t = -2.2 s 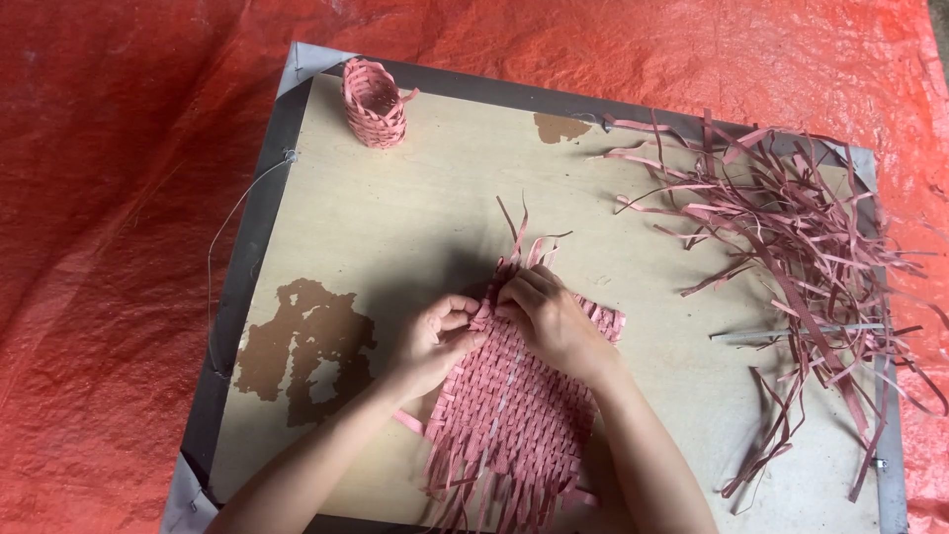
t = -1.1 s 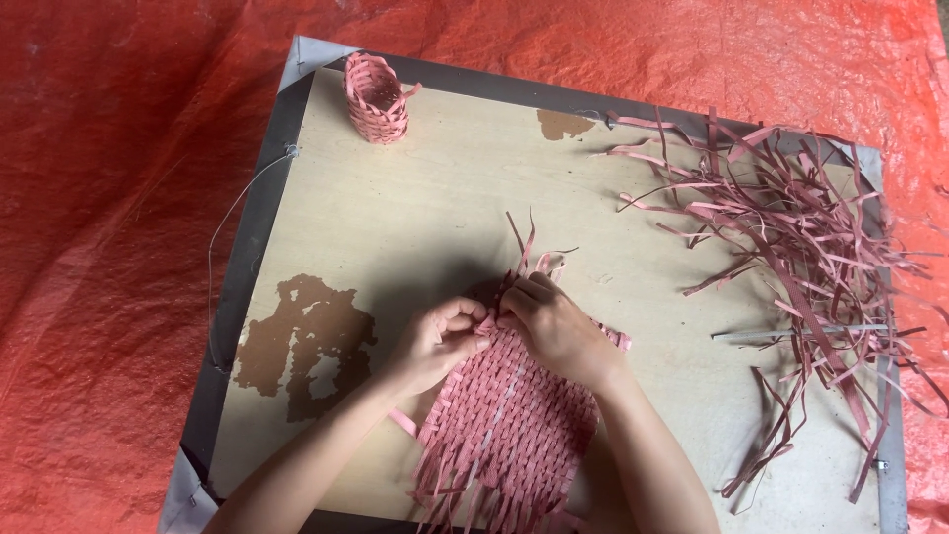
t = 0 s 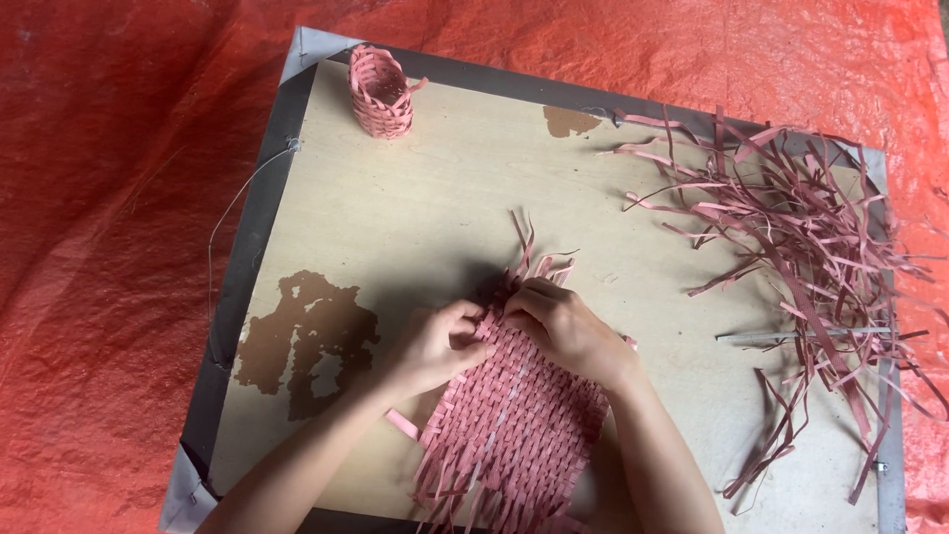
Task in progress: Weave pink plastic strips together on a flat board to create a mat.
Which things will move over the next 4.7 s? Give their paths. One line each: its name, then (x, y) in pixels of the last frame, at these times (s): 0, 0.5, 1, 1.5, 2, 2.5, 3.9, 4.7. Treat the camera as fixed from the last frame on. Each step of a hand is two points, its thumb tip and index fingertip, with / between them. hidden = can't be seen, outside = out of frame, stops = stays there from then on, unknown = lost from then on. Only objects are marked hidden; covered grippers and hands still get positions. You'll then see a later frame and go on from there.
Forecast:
pink woven mat: (520, 400) (519, 400) (518, 399) (518, 404) (515, 403) (511, 403) (519, 394) (516, 377)
left hand: (487, 350)/(483, 320) (484, 344)/(485, 332) (497, 346)/(495, 340) (499, 347)/(499, 335) (490, 345)/(493, 342) (485, 347)/(490, 344) (481, 329)/(487, 322) (480, 312)/(492, 320)
right hand: (508, 319)/(507, 323) (508, 319)/(509, 321) (498, 329)/(501, 327) (505, 329)/(505, 331) (507, 334)/(504, 336) (501, 332)/(496, 335) (513, 315)/(504, 314) (492, 346)/(488, 345)

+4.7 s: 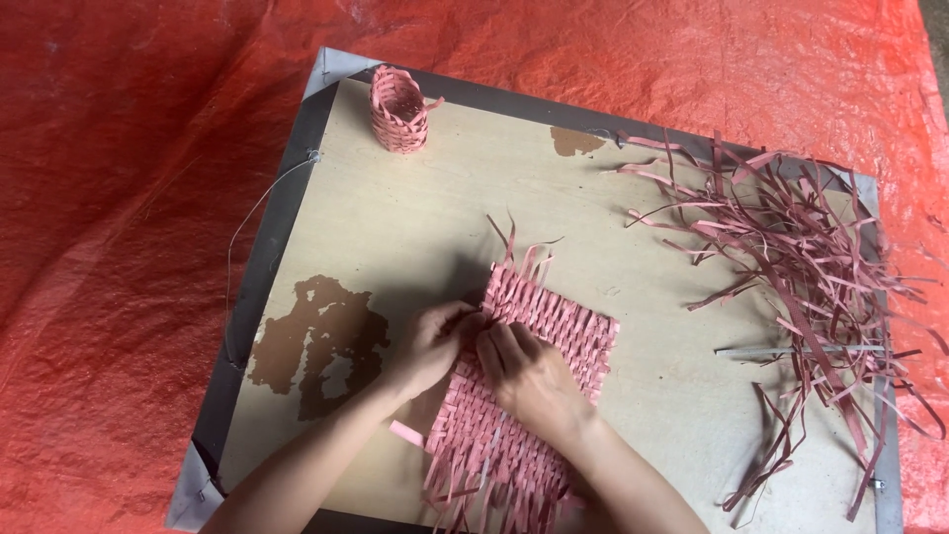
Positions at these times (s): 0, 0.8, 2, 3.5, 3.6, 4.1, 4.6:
pink woven mat: (519, 386) (525, 409) (517, 394) stops
left hand: (485, 322)/(496, 330) (492, 340)/(496, 348) (509, 373)/(495, 311) (508, 375)/(493, 313) (507, 373)/(496, 315) (507, 370)/(501, 314) (480, 376)/(490, 311)
right hand: (496, 354)/(492, 353) (519, 316)/(509, 298) (514, 313)/(510, 306) (523, 314)/(505, 308) (524, 318)/(509, 314) (521, 318)/(504, 304) (526, 319)/(503, 304)

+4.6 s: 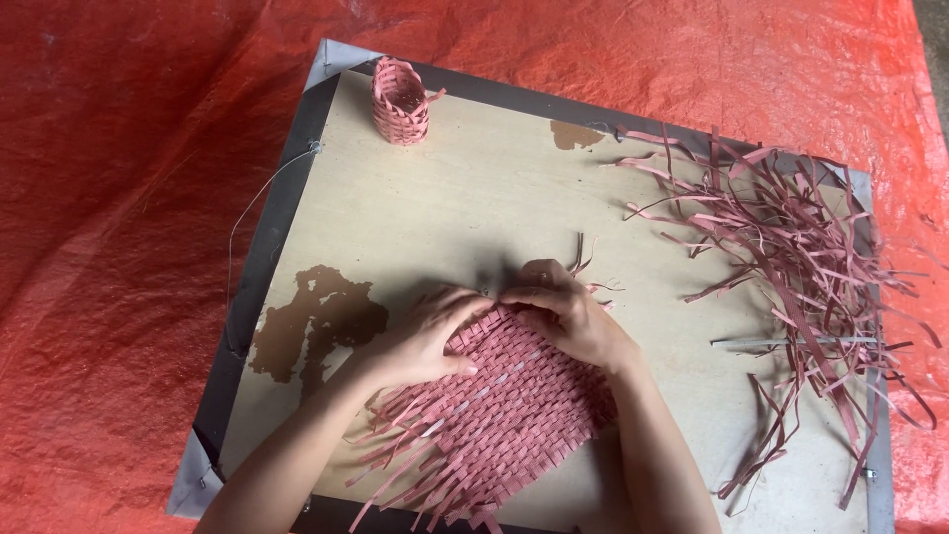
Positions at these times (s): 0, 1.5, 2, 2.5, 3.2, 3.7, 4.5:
pink woven mat: (512, 389) (502, 388) (503, 389) (500, 392) (496, 395) stops
left hand: (476, 370)/(487, 305) (473, 376)/(483, 322) (470, 376)/(484, 324) (469, 375)/(480, 325) (466, 378)/(476, 322) (481, 367)/(481, 325) (476, 354)/(487, 340)
right hand: (523, 312)/(500, 297) (507, 330)/(513, 327) (512, 333)/(517, 333) (496, 335)/(514, 329) (498, 329)/(501, 322) (496, 335)/(501, 329) (486, 346)/(493, 347)

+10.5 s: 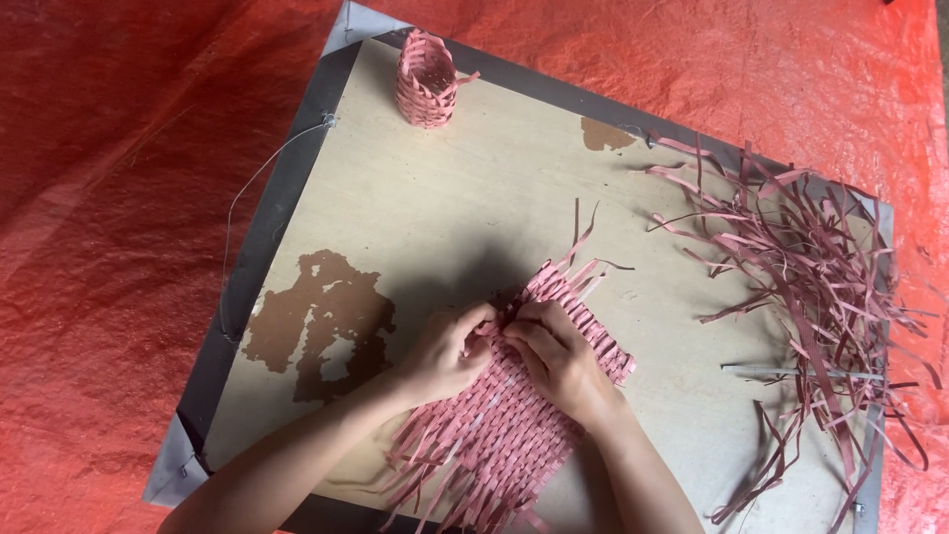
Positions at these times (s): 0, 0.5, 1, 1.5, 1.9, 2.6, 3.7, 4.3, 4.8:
left hand: (491, 349)/(501, 339) (490, 343)/(502, 339) (489, 347)/(500, 337) (494, 342)/(500, 323) (496, 343)/(501, 320) (492, 347)/(498, 330) (489, 330)/(501, 324) (493, 320)/(503, 317) (487, 308)/(493, 310)
right hand: (510, 336)/(506, 335) (511, 329)/(503, 334) (514, 332)/(510, 329) (508, 336)/(508, 335) (513, 338)/(508, 336) (516, 330)/(510, 331) (521, 318)/(517, 318) (490, 343)/(499, 340) (511, 341)/(509, 340)

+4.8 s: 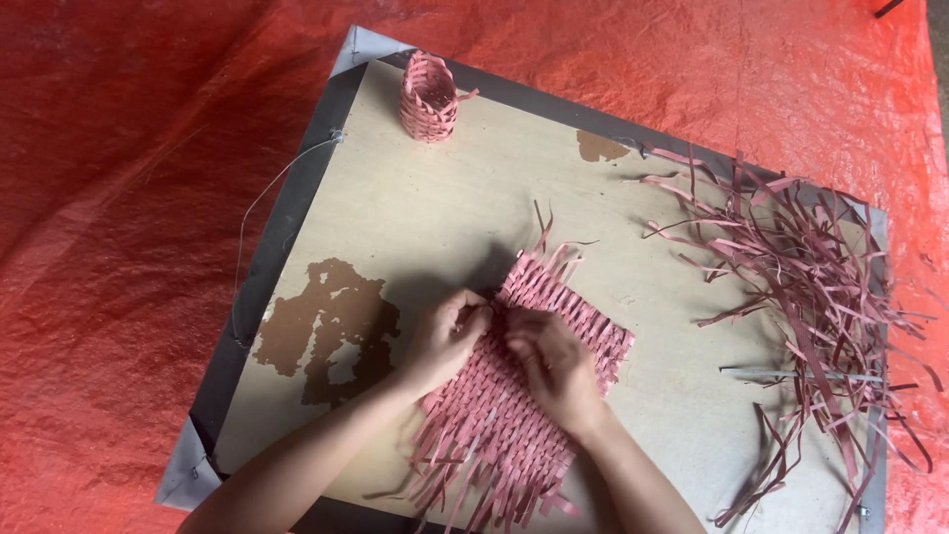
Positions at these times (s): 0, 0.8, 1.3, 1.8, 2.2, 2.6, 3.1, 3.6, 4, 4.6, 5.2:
pink woven mat: (516, 378) (518, 401) (533, 397) (539, 399) (544, 398) (543, 395) (545, 393) (538, 391) (545, 397) (560, 393) (559, 388)
left hand: (491, 313)/(497, 315) (487, 338)/(487, 306) (487, 376)/(529, 350) (548, 408)/(548, 349) (556, 408)/(555, 347) (557, 405)/(557, 345) (550, 381)/(543, 342) (524, 314)/(546, 299) (558, 315)/(556, 318) (558, 330)/(574, 324) (553, 336)/(572, 327)
right hand: (513, 345)/(512, 344) (515, 334)/(528, 314) (559, 349)/(552, 318) (563, 343)/(561, 350) (570, 338)/(574, 346) (561, 336)/(565, 338) (573, 325)/(562, 329) (561, 332)/(556, 325) (572, 336)/(569, 330) (583, 349)/(584, 336) (588, 347)/(598, 352)

